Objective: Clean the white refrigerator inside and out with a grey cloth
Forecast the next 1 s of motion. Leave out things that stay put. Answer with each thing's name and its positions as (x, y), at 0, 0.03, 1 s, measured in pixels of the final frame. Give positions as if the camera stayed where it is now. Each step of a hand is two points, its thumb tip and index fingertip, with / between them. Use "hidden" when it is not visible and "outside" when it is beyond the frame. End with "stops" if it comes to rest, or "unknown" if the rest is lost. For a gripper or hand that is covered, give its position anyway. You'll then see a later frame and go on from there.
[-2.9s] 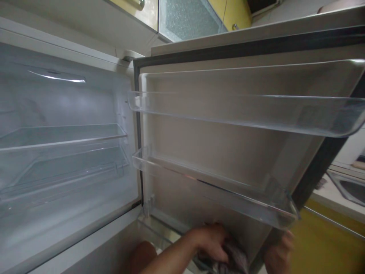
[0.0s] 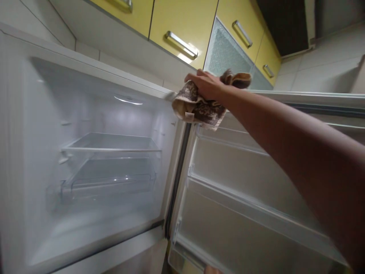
grey-brown patterned cloth: (202, 105) (201, 103) (269, 141)
right hand: (200, 87)/(195, 83) (195, 89)/(189, 83) (249, 133)/(252, 139)

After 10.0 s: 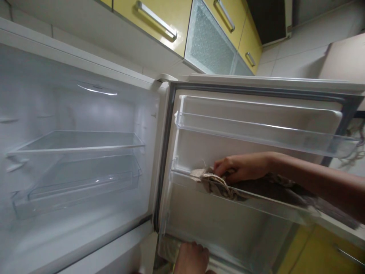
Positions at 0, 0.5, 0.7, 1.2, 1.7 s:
grey-brown patterned cloth: (222, 186) (214, 182) (244, 189) (167, 158) (157, 140)
left hand: outside/(205, 261) outside/(200, 259) outside/(202, 256) (222, 269)/(203, 252) (223, 269)/(203, 249)
right hand: (221, 184)/(220, 191) (211, 180)/(207, 190) (244, 186)/(244, 200) (173, 158)/(161, 157) (167, 148)/(153, 143)

